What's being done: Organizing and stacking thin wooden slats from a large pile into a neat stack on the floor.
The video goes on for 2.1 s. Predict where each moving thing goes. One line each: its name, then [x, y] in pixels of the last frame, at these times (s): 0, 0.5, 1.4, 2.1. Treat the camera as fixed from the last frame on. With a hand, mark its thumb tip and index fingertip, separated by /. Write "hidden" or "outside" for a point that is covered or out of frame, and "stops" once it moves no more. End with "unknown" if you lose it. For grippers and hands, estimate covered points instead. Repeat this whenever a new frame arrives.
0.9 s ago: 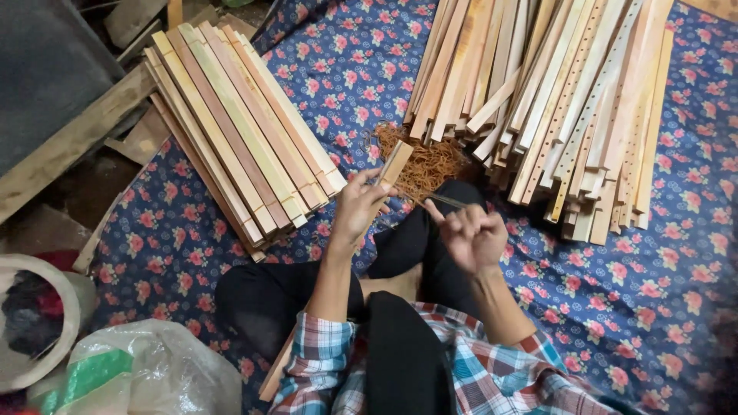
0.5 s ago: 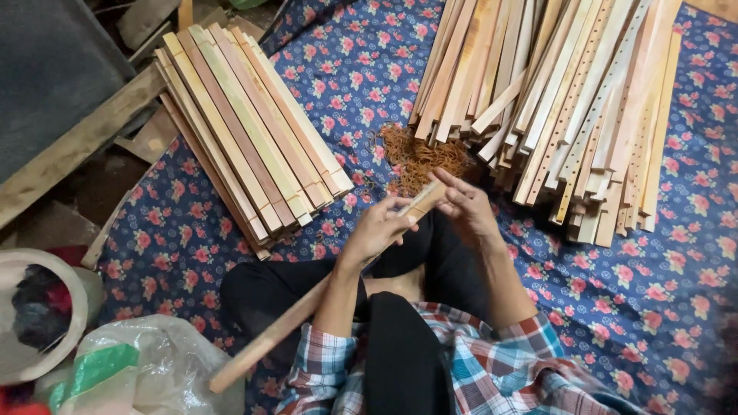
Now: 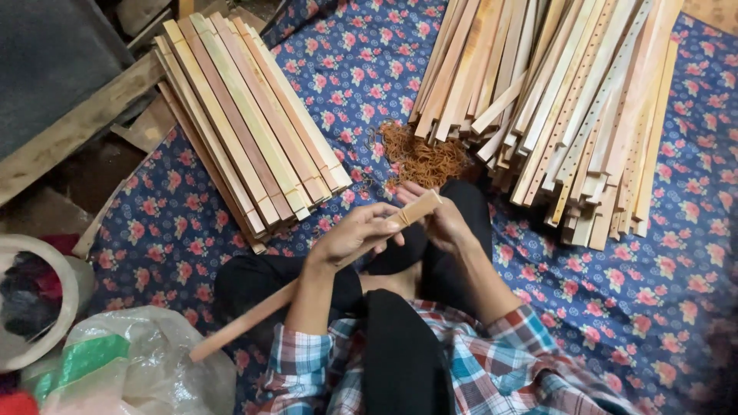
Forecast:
bundle of thin wooden slats: [309, 280] [223, 246] [361, 127] [389, 138]
brown rubber band: [402, 217] [404, 239] hidden [358, 278]
left hand: [396, 225]/[406, 213] [389, 247]/[383, 234] [389, 148]/[381, 152] [394, 199]/[376, 187]
right hand: [435, 182]/[408, 181] [410, 253]/[405, 223] [388, 239]/[380, 247] [435, 151]/[430, 132]

